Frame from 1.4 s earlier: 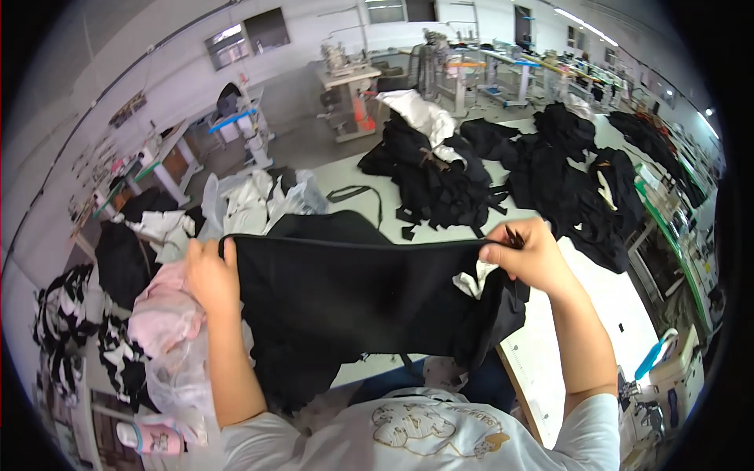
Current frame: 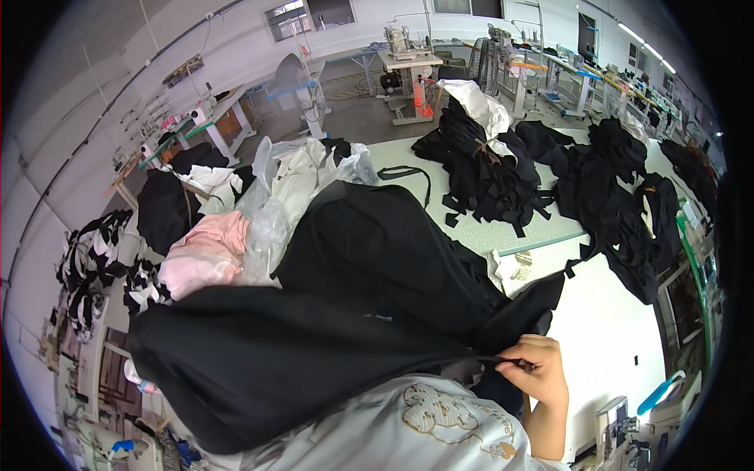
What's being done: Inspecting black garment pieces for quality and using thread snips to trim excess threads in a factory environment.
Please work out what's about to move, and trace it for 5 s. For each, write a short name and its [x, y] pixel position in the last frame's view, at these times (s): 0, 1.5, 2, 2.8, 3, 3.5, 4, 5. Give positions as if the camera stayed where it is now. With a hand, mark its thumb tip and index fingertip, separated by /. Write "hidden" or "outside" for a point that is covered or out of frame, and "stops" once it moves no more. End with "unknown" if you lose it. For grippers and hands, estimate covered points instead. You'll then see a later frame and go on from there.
black garment: [324, 353] [430, 276] [436, 286] [445, 292] [459, 300] [460, 300] [482, 295] [559, 277]
black thread snips: hidden [529, 298] [497, 282] [488, 297] [555, 296] [495, 291] [501, 314] [547, 307]
left hand: [195, 343]/[190, 332] [483, 290]/[489, 288] [479, 273]/[501, 258] [476, 279]/[496, 262] [469, 282]/[476, 277] [433, 280]/[446, 279] [517, 261]/[503, 252] [664, 85]/[643, 80]
right hand: [500, 369]/[505, 360] [512, 302]/[515, 292] [504, 288]/[491, 291] [492, 302]/[487, 303] [537, 289]/[529, 290] [487, 297]/[478, 291] [477, 305]/[497, 293] [528, 287]/[550, 273]

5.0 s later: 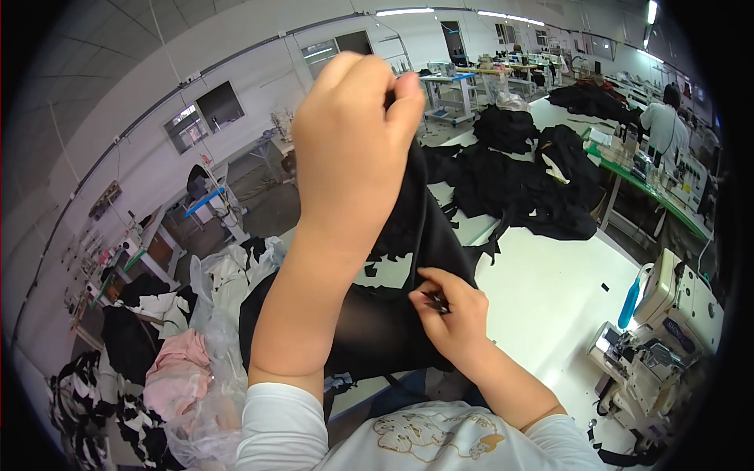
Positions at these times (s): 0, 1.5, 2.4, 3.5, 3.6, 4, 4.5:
black garment: [406, 277] [367, 277] [374, 326] [362, 311] [356, 315] [349, 326] [349, 324]
black thread snips: [438, 301] [491, 231] [451, 247] [480, 264] [478, 266] [475, 273] [439, 281]
left hand: [411, 87]/[385, 102] [275, 197]/[272, 216] [403, 295]/[413, 307] [247, 308]/[256, 313] [242, 313]/[250, 317] [214, 320]/[222, 323] [309, 331]/[307, 311]
right hand: [413, 295]/[426, 275] [466, 255]/[469, 252] [429, 270]/[437, 269] [463, 293]/[465, 285] [462, 295]/[464, 286] [459, 302]/[459, 294] [418, 304]/[415, 301]

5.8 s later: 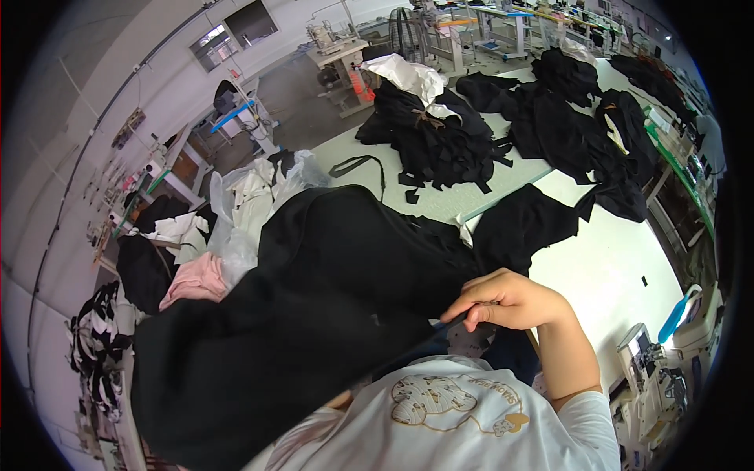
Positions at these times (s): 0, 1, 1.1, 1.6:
black garment: [312, 341] [378, 260] [380, 256] [398, 260]
left hand: [191, 323]/[167, 294] [306, 232]/[306, 214] [317, 234]/[319, 218] [449, 246]/[465, 241]
right hand: [473, 315]/[453, 312] [486, 257]/[477, 244] [486, 255]/[477, 242] [493, 232]/[485, 219]

